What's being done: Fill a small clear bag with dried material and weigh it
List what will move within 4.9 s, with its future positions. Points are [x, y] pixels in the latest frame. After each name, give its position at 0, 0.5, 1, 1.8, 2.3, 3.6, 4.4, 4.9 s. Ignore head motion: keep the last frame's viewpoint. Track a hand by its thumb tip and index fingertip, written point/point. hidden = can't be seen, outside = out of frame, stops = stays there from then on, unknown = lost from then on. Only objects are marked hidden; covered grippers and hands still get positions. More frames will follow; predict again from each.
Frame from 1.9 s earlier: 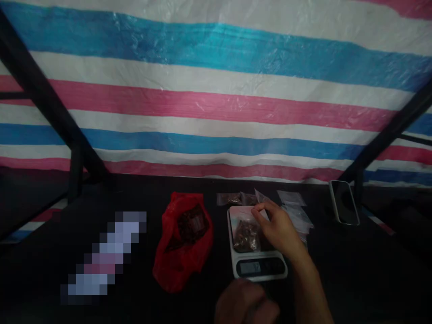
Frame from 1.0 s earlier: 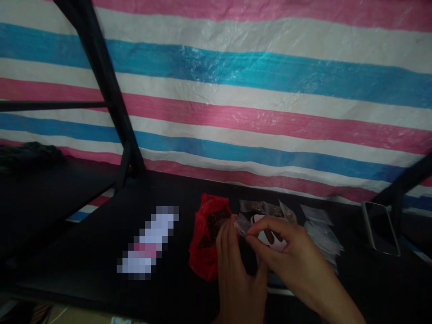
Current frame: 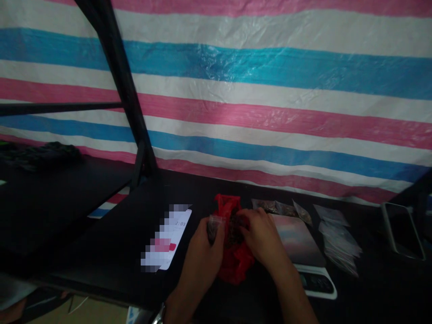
small clear bag of dried material: [215, 229] [217, 221] [209, 217] [231, 226] [228, 224] [212, 220] [236, 230] [209, 222]
small clear plastic scoop: hidden [241, 226] [238, 231] [244, 219] [240, 217] [243, 222] [244, 223] [231, 232]
left hand: [222, 219]/[220, 224] [225, 212]/[223, 218] [215, 210]/[216, 210] [230, 227]/[229, 210] [231, 226]/[231, 207] [217, 215]/[211, 202] [235, 233]/[232, 209] [209, 225]/[205, 203]
right hand: [244, 225]/[235, 217] [254, 231]/[239, 217] [243, 239]/[229, 225] [247, 226]/[234, 207] [249, 221]/[230, 211] [240, 226]/[233, 214] [254, 225]/[232, 217] [236, 228]/[227, 211]

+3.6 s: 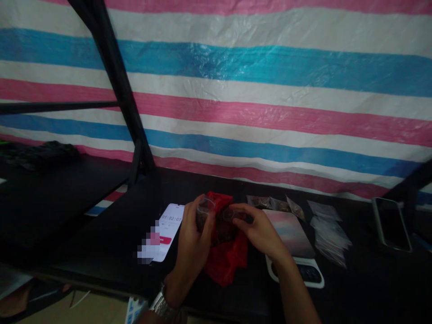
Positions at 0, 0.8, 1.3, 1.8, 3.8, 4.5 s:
small clear bag of dried material: [205, 214] [228, 224] [201, 216] [248, 241] [295, 232] [238, 232]
small clear plastic scoop: [236, 217] [234, 216] [225, 225] hidden [235, 218] [235, 218]
left hand: [210, 210]/[205, 197] [227, 227]/[226, 205] [201, 218]/[198, 198] [231, 224]/[240, 203] [277, 300]/[301, 303] [239, 241]/[237, 237]
right hand: [233, 221]/[226, 209] [245, 218]/[223, 211] [229, 222]/[220, 206] [256, 220]/[254, 223] [305, 212]/[299, 219] [235, 213]/[233, 211]

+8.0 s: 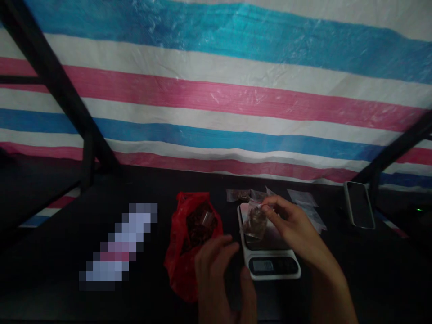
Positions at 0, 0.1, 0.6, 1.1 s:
small clear bag of dried material: [255, 221] [243, 222] [212, 237] [205, 238]
right hand: [261, 206]/[257, 209] [251, 209]/[246, 212] [207, 212]/[208, 204] [199, 217]/[197, 210]

